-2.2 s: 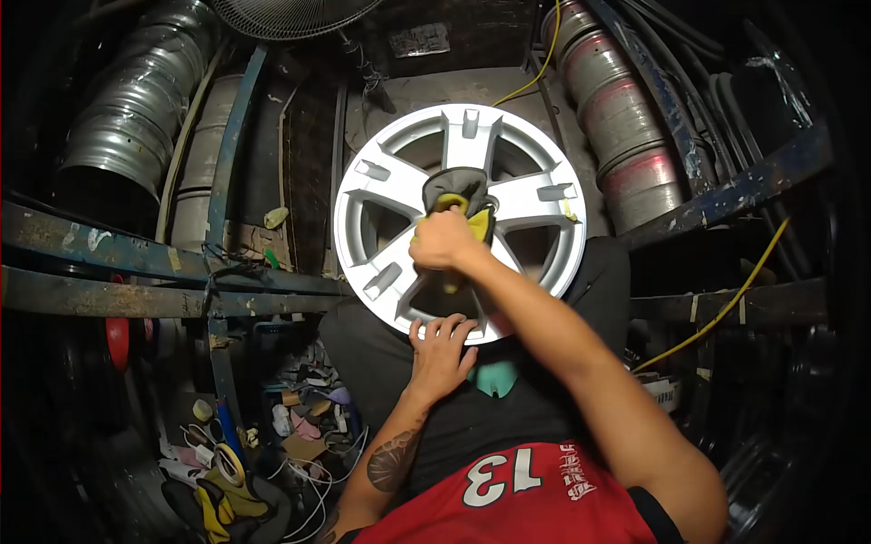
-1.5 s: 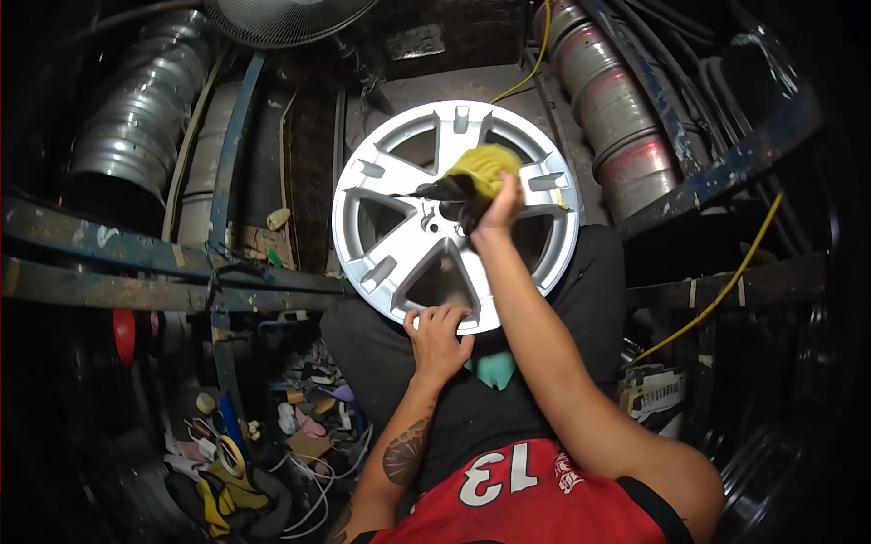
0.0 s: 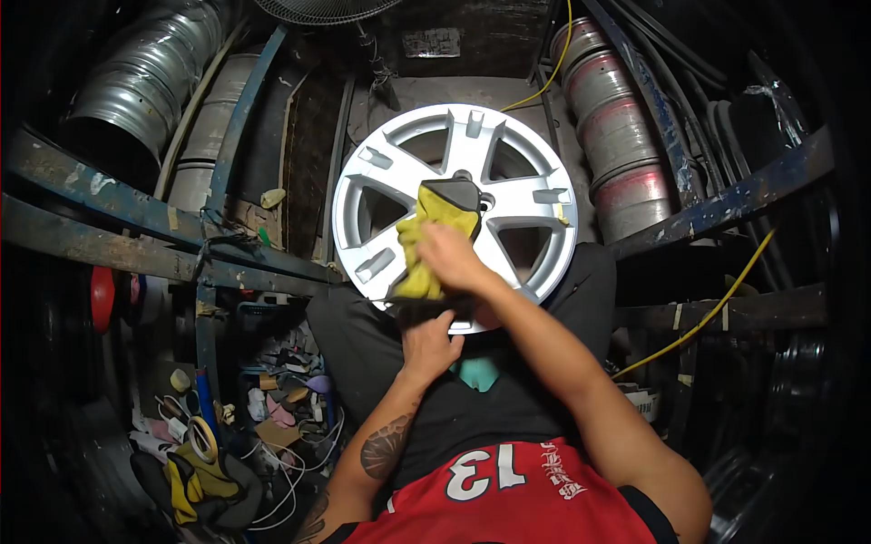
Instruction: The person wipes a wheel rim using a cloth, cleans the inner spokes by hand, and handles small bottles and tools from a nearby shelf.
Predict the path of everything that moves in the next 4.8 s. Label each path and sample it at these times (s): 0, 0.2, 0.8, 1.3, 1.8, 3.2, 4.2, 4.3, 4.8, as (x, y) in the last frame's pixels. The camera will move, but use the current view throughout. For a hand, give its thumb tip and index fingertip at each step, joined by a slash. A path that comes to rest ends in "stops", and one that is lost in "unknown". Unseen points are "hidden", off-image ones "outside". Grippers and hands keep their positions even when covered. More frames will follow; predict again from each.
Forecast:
yellow and grey microfiber cloth: (435, 234) (423, 224) (420, 156) (432, 240) (474, 161) (462, 155) (333, 224) (341, 244) (516, 314)
left hand: (455, 339)/(453, 322) (452, 343)/(450, 325) (455, 332)/(455, 310) (452, 336)/(452, 315) (456, 334)/(458, 312) (452, 332)/(454, 309) (465, 340)/(465, 310) (490, 371)/(501, 345) (484, 366)/(480, 354)
right hand: (420, 246)/(420, 235) (401, 261)/(399, 235) (416, 149)/(426, 142) (424, 257)/(419, 235) (464, 163)/(461, 136) (459, 157)/(459, 130) (321, 263)/(330, 245) (336, 289)/(345, 271) (500, 354)/(505, 332)

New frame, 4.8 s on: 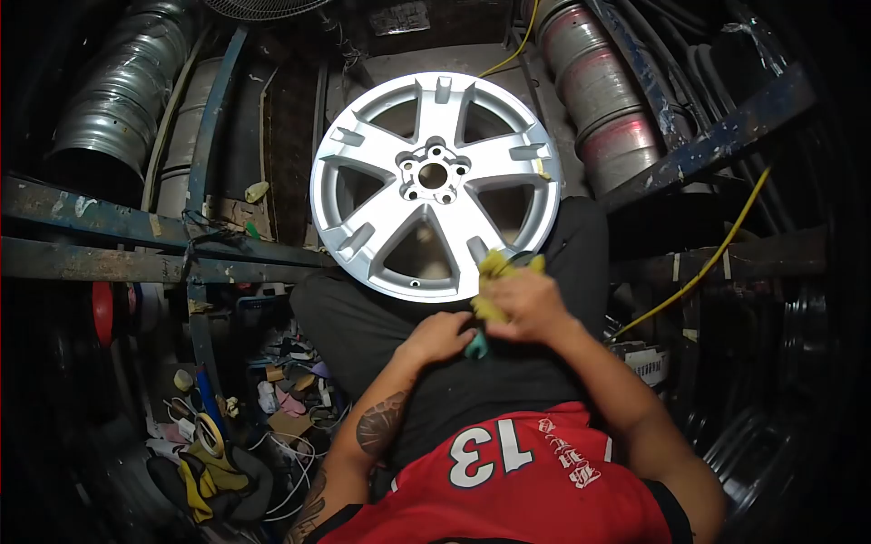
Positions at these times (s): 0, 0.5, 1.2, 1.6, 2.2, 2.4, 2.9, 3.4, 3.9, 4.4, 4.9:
yellow and grey microfiber cloth: (501, 276) (481, 252) (358, 240) (399, 220) (353, 229) (367, 215) (338, 198) (384, 179) (371, 205) (525, 245) (541, 220)
left hand: (476, 333)/(472, 321) (463, 330)/(454, 325) (477, 312)/(481, 299) (477, 318)/(469, 316) (482, 316)/(484, 297) (478, 318)/(482, 300) (494, 315)/(504, 289) (486, 323)/(483, 314) (481, 321)/(477, 317) (477, 325)/(461, 325) (471, 319)/(455, 320)
right hand: (489, 319)/(491, 295) (465, 283)/(470, 256) (344, 269)/(348, 248) (398, 196)/(403, 174) (347, 270)/(340, 251) (364, 234)/(363, 214) (317, 202)/(323, 185) (387, 194)/(374, 165) (373, 225)/(355, 203) (524, 283)/(517, 264) (513, 273)/(511, 244)

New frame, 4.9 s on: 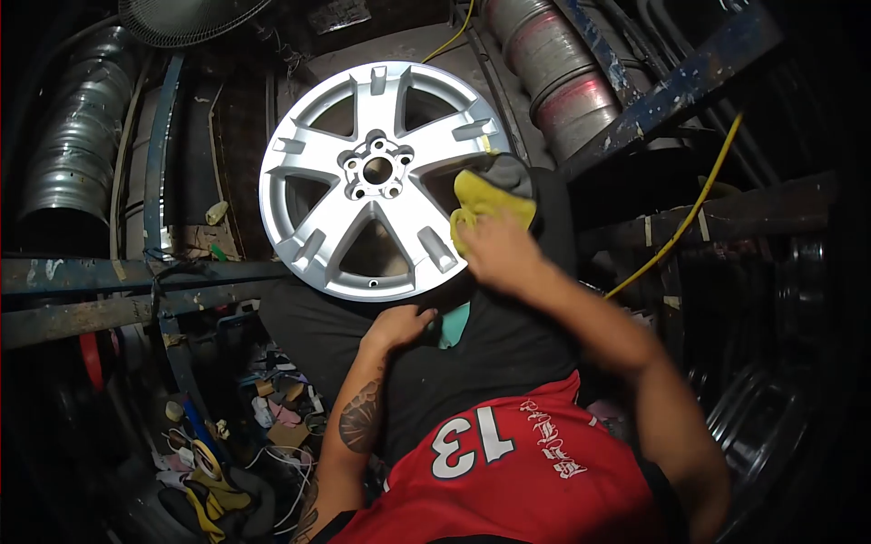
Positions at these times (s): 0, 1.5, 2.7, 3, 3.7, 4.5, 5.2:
yellow and grey microfiber cloth: (493, 200) (460, 258) (513, 239) (515, 243) (515, 241) (510, 248) (522, 247)
left hand: (436, 311)/(422, 313) (383, 246)/(383, 239) (478, 145)/(443, 113) (468, 181)/(444, 141) unknown
right hand: (470, 260)/(465, 229) (445, 278)/(428, 257) (537, 205)/(533, 198) (539, 207)/(536, 201) (541, 207)/(538, 200) (531, 213)/(527, 205) (544, 211)/(538, 206)

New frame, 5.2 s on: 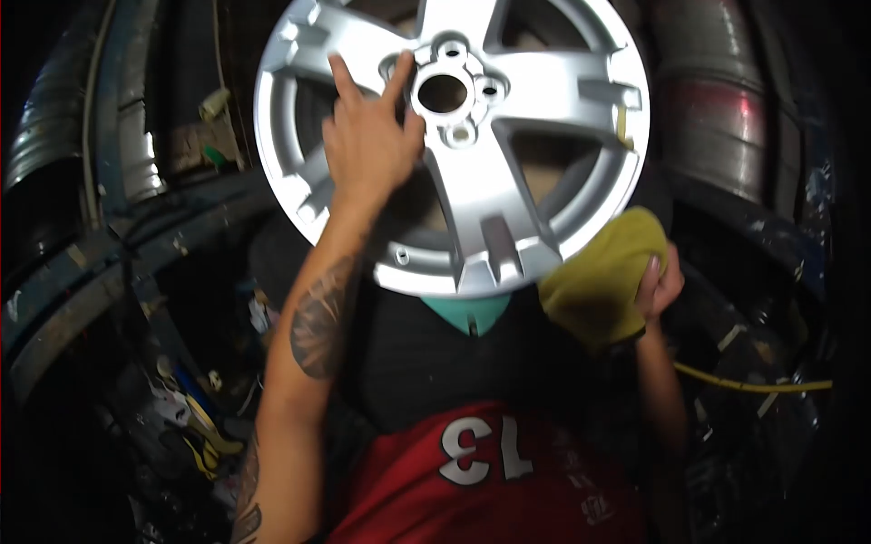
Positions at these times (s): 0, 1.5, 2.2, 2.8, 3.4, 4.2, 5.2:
yellow and grey microfiber cloth: (604, 279) (611, 289) (612, 287) (613, 283) (613, 285) (615, 284) (617, 264)
left hand: (411, 112)/(404, 56) (405, 107)/(413, 87) (415, 102)/(409, 94) (410, 100)/(401, 84) (412, 98)/(396, 75) stops
right hand: (652, 255)/(645, 235) (658, 268)/(650, 247) (660, 266)/(648, 247) (662, 258)/(650, 242) (663, 261)/(651, 244) (665, 261)/(653, 243) (667, 254)/(664, 235)

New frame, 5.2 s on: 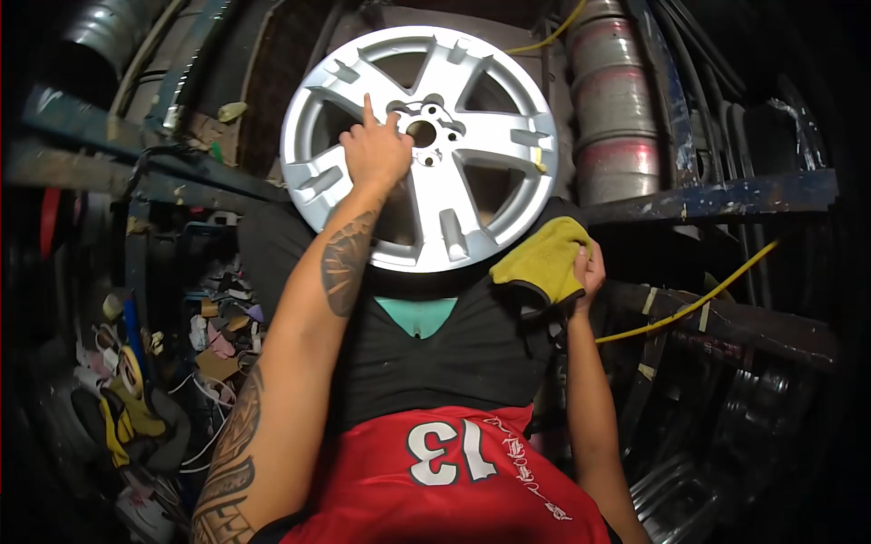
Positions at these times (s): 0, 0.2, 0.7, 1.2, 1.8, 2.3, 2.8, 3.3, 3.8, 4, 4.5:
yellow and grey microfiber cloth: (542, 264) (546, 261) (512, 273) (407, 272) (141, 382) hidden hidden hidden hidden hidden hidden
left hand: (403, 137)/(393, 117) (406, 152)/(392, 123) (420, 254)/(411, 243) (377, 234)/(394, 219) (120, 425)/(102, 361) (178, 277)/(169, 248) (431, 234)/(432, 203) (424, 219)/(410, 218) (429, 216)/(408, 232) (422, 212)/(411, 216) (410, 273)/(415, 254)
right hand: (580, 247)/(576, 237) (585, 246)/(584, 229) (557, 249)/(552, 233) (448, 274)/(426, 234) (382, 315)/(370, 295) (383, 318)/(375, 306) (393, 326)/(392, 322) (400, 321)/(398, 319) (394, 303)/(395, 295) (387, 317)/(392, 310) (389, 372)/(393, 375)

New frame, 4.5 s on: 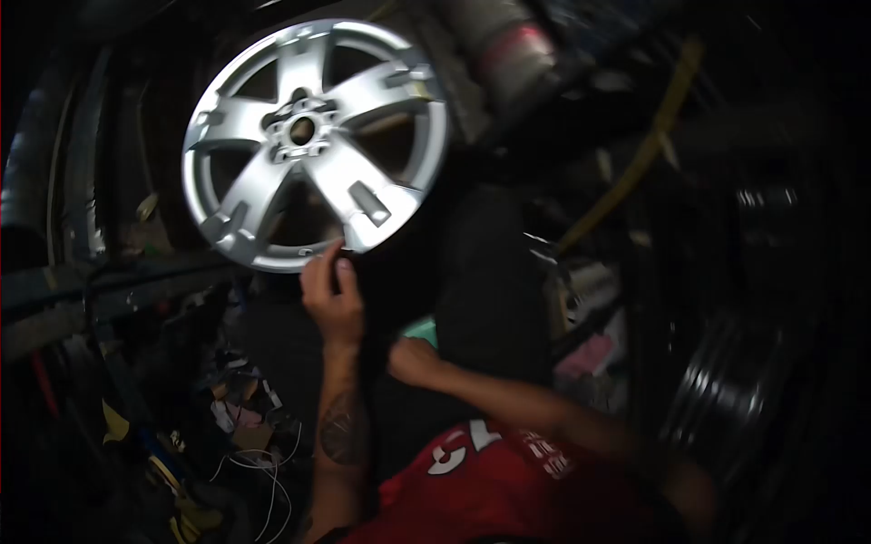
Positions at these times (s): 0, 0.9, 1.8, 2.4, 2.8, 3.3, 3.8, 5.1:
small thin metal tool: hidden hidden hidden hidden hidden hidden (654, 287) (676, 266)
left hand: (341, 261)/(336, 241) (493, 339)/(506, 323) (503, 322)/(514, 308) (498, 326)/(510, 313) (497, 331)/(512, 317) (516, 325)/(533, 314) (493, 328)/(511, 316) unknown
right hand: (392, 365)/(397, 366) (525, 365)/(510, 376) (496, 258)/(504, 242) (496, 261)/(506, 248) (491, 284)/(490, 277) (681, 315)/(682, 310) (658, 295)/(661, 295) (672, 285)/(677, 274)

